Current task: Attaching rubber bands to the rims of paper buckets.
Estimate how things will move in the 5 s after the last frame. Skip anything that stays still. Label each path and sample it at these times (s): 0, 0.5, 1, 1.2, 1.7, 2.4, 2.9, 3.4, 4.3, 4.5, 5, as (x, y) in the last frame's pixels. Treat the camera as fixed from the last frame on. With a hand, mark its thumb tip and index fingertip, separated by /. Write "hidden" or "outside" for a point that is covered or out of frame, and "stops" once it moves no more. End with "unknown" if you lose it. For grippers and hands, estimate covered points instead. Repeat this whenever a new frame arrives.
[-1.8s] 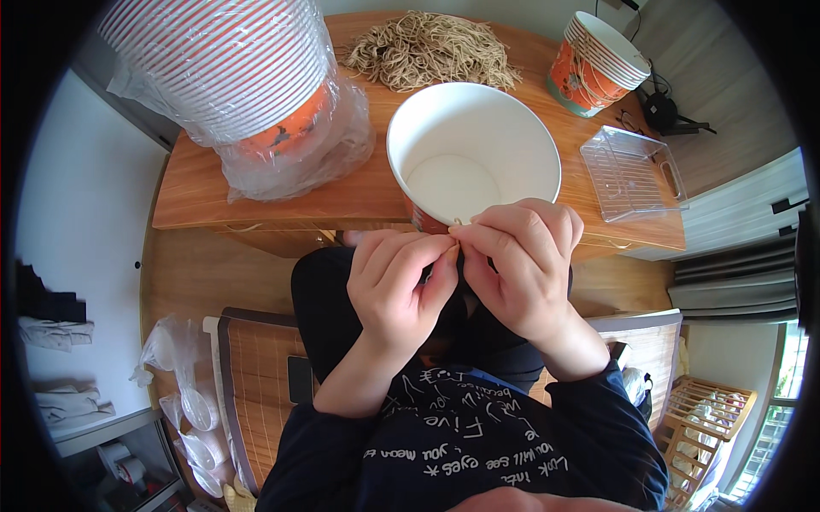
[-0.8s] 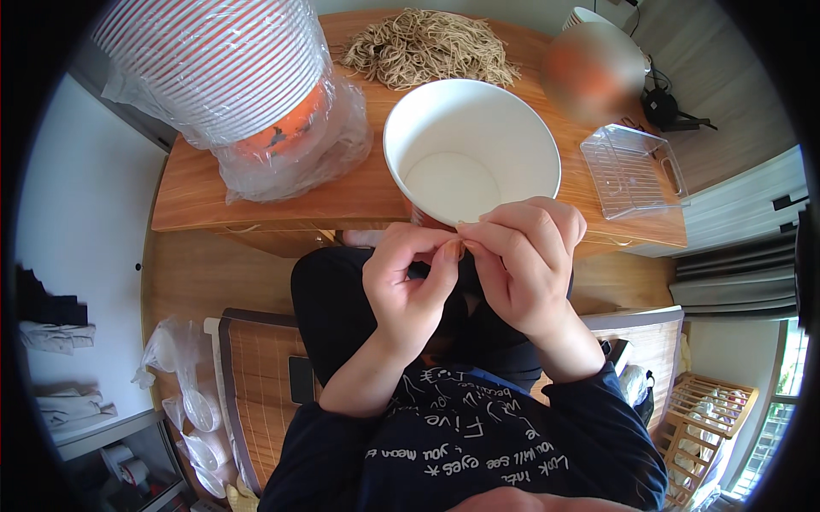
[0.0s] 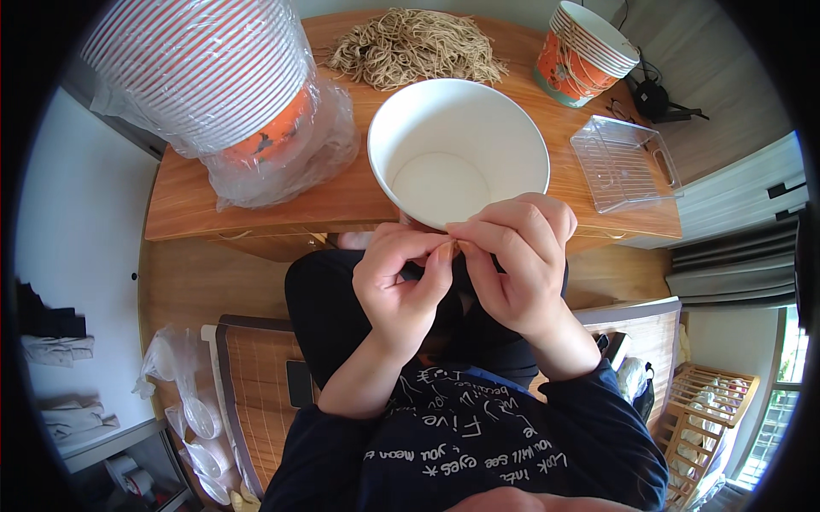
tan twine string: (454, 241) (459, 240) (459, 240) (458, 241) (457, 242) (460, 243) (459, 247) (463, 246) (472, 256) stops
left hand: (450, 247)/(445, 240) (451, 249)/(448, 242) (453, 251)/(449, 245) (449, 249)/(445, 243) (451, 250)/(444, 243) (452, 253)/(448, 245) (452, 254)/(448, 248) (448, 254)/(448, 238) (466, 235)/(477, 223) (468, 235)/(479, 224) (476, 241)/(480, 229)
right hand: (463, 249)/(459, 226) (471, 247)/(470, 232) (473, 244)/(475, 231) (473, 244)/(474, 233) (472, 258)/(468, 238) (478, 253)/(472, 234) (473, 260)/(470, 238) (478, 255)/(478, 235) (487, 277)/(483, 269) (488, 279)/(485, 272) (455, 282)/(474, 252)

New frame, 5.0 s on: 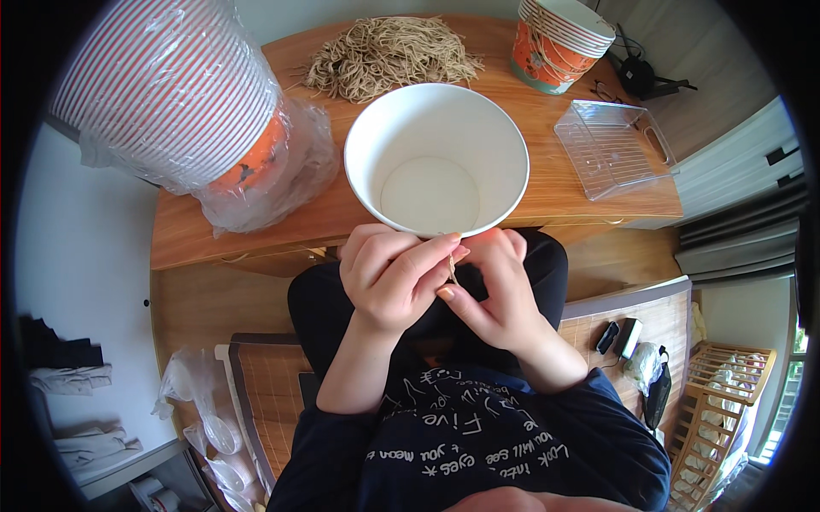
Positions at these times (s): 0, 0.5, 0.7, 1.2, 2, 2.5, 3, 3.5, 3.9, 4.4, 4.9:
orange and white paper bucket: (436, 163) (436, 162) (436, 162) (436, 162) (468, 286) (487, 287) (475, 285) (481, 285) (476, 266) (432, 244) (438, 241)
tan twine string: (452, 266) (457, 270) (459, 274) (465, 270) (461, 391) (492, 384) (491, 382) (474, 382) (463, 367) (413, 352) (408, 346)
left hand: (456, 246)/(454, 235) (461, 259)/(459, 256) (460, 256)/(456, 254) (477, 245)/(410, 232) (381, 380)/(372, 283) (465, 367)/(446, 365) unknown
right hand: (439, 288)/(454, 257) (454, 312)/(457, 308) (459, 317)/(458, 314) (460, 317)/(461, 313) (590, 270)/(613, 224) (546, 220)/(546, 212) (547, 223)/(547, 212) (538, 221)/(536, 215) (570, 197)/(525, 191) (640, 174)/(622, 160) (637, 151)/(641, 149)

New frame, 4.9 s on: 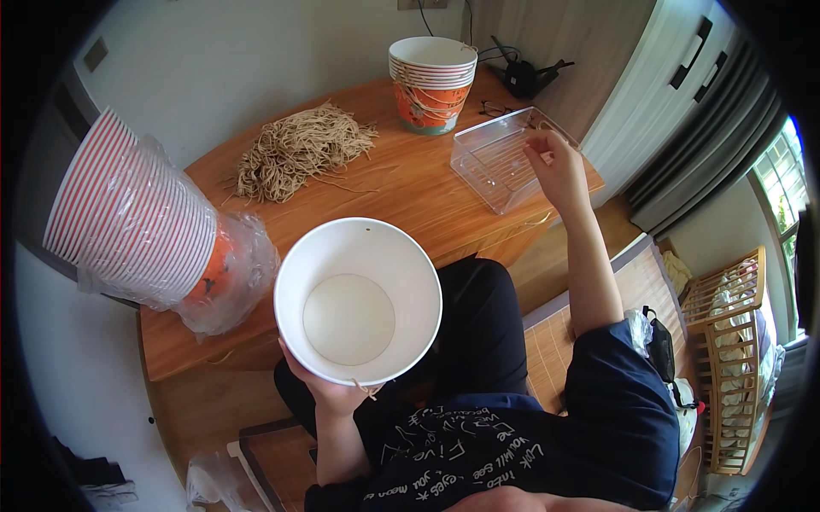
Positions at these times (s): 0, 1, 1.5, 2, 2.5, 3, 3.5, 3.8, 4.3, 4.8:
orange and white paper bucket: (357, 302) (389, 368) (391, 245) (358, 234) stops
tan twine string: (366, 390) (324, 388) (395, 261) (380, 268) (445, 244) (444, 245) (427, 207) (415, 274) (403, 285) (400, 284)
left hand: (396, 369)/(279, 330) (364, 426)/(351, 318) (349, 370)/(340, 347) (394, 329)/(426, 310) (358, 317)/(394, 320) (378, 324)/(389, 347) (407, 340)/(425, 347) (408, 335)/(413, 338) (412, 338)/(406, 333) (401, 338)/(396, 335)
right hand: (526, 152)/(529, 147) (502, 334)/(496, 347) (430, 337)/(432, 337) (399, 323)/(390, 318) (473, 279)/(472, 280) (475, 268)/(480, 254) (414, 344)/(403, 329) (415, 330)/(411, 315) (412, 331)/(403, 321) (394, 339)/(387, 311)

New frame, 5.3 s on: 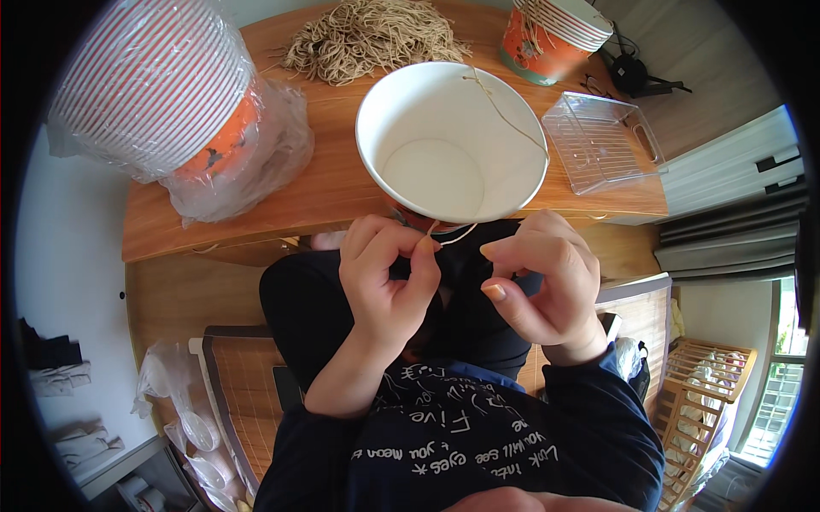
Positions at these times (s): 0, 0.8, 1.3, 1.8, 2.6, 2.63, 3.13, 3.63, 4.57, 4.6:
tan twine string: (474, 227) (473, 227) (467, 230) (466, 232) (524, 131) (525, 132) (527, 137) (529, 135) (496, 206) (496, 206)
left hand: (425, 246)/(425, 250) (426, 231)/(424, 240) (430, 235)/(428, 236) (431, 234)/(431, 233) (418, 261)/(420, 249) (418, 263)/(428, 254) (426, 245)/(435, 244) (429, 235)/(430, 227) (433, 236)/(440, 230) (431, 234)/(438, 228)
right hand: (475, 286)/(489, 252) (499, 232)/(511, 206) (466, 186)/(461, 179) (446, 211)/(442, 209) (481, 252)/(471, 238) (477, 265)/(468, 249) (442, 292)/(443, 281) (441, 245)/(454, 227) (434, 263)/(449, 257) (436, 264)/(450, 258)

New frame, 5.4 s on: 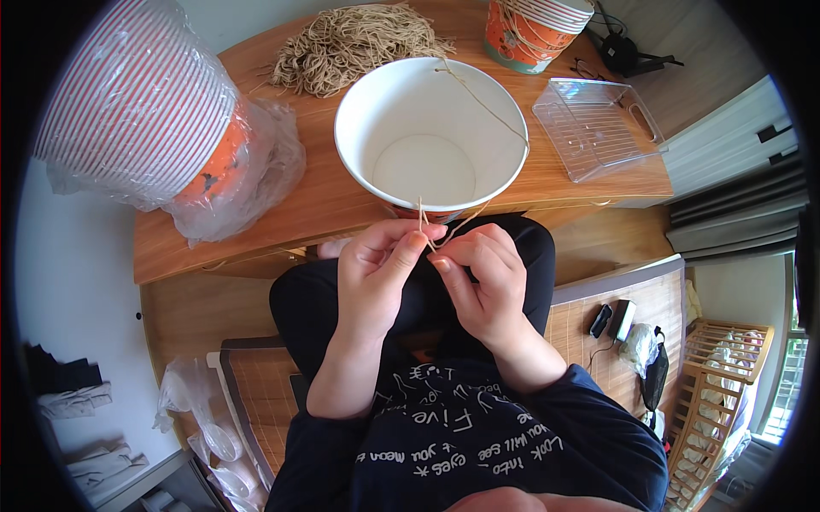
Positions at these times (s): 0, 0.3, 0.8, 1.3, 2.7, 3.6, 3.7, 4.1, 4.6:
tan twine string: (484, 207) (484, 206) (511, 190) (485, 190) (492, 179) (483, 175) stops
left hand: (415, 236)/(428, 227) (413, 240)/(426, 232) (410, 241)/(419, 231) (414, 245)/(416, 233) (424, 255)/(420, 239) (424, 251)/(411, 241) (424, 253)/(413, 242) (422, 255)/(412, 242) (420, 259)/(417, 251)
right hand: (430, 259)/(441, 258) (434, 264)/(448, 256) (459, 249)/(462, 239) (434, 275)/(445, 264) (435, 262)/(440, 247) (442, 253)/(446, 235) (435, 254)/(436, 238) (434, 256)/(426, 237) (444, 259)/(435, 238)

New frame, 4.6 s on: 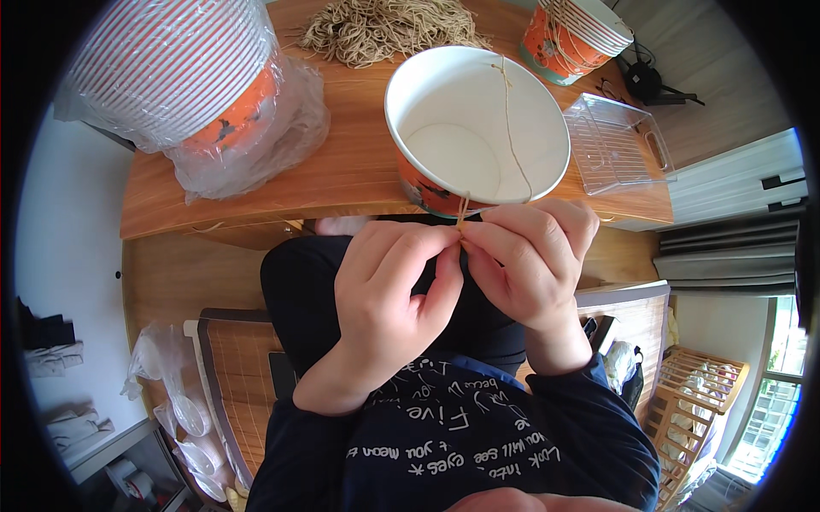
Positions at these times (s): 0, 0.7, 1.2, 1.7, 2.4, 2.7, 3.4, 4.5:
left hand: (447, 244)/(450, 234) (447, 236)/(447, 226) (451, 238)/(444, 230) (445, 231)/(441, 220) (442, 225)/(443, 216) (443, 225)/(443, 218) (454, 229)/(449, 224) (457, 220)/(448, 215)
right hand: (468, 247)/(469, 224) (467, 237)/(469, 221) (468, 234)/(470, 212) (468, 232)/(469, 211) (468, 231)/(471, 212) (468, 230)/(472, 213) (473, 224)/(473, 206) (476, 222)/(475, 207)

